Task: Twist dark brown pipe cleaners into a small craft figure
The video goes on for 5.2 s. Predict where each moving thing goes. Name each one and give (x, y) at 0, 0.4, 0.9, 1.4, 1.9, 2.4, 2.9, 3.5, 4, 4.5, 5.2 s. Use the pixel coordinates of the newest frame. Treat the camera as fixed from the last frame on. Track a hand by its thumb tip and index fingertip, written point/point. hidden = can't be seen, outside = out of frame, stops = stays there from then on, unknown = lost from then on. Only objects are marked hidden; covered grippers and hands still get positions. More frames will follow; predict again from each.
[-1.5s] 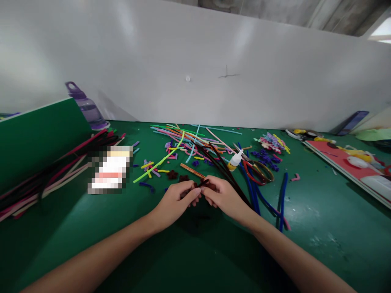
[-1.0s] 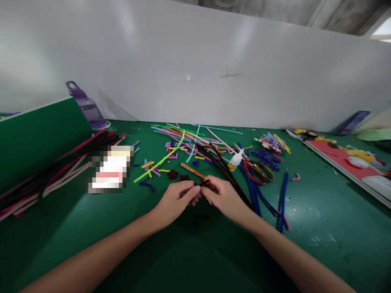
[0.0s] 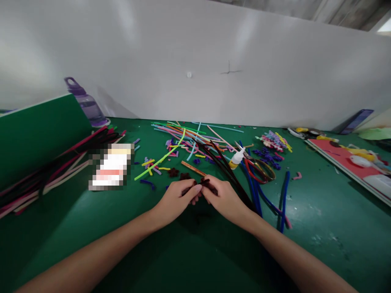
left hand: (201, 186)/(198, 200) (201, 186)/(198, 200) (201, 186)/(198, 200) (201, 186)/(197, 200) (201, 187)/(198, 199) (202, 187)/(198, 200) (201, 187)/(198, 200) (201, 186)/(198, 199) (204, 196)/(202, 201) (203, 193)/(198, 199) (202, 188)/(198, 195)
right hand: (203, 187)/(204, 192) (203, 187)/(205, 193) (203, 188)/(204, 193) (203, 188)/(204, 193) (203, 188)/(204, 193) (203, 188)/(205, 194) (203, 189)/(204, 194) (207, 191)/(206, 195) (210, 194)/(212, 199) (205, 187)/(209, 193) (204, 193)/(208, 191)

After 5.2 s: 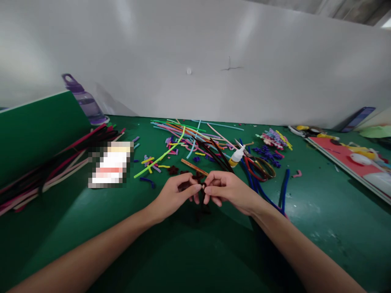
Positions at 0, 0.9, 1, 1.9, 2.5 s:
left hand: (202, 185)/(198, 193) (202, 185)/(194, 192) (202, 187)/(195, 193) (202, 186)/(194, 196) (194, 171)/(197, 187)
right hand: (204, 191)/(208, 189) (206, 189)/(201, 185) (208, 187)/(203, 185) (203, 185)/(204, 192) (206, 179)/(209, 187)

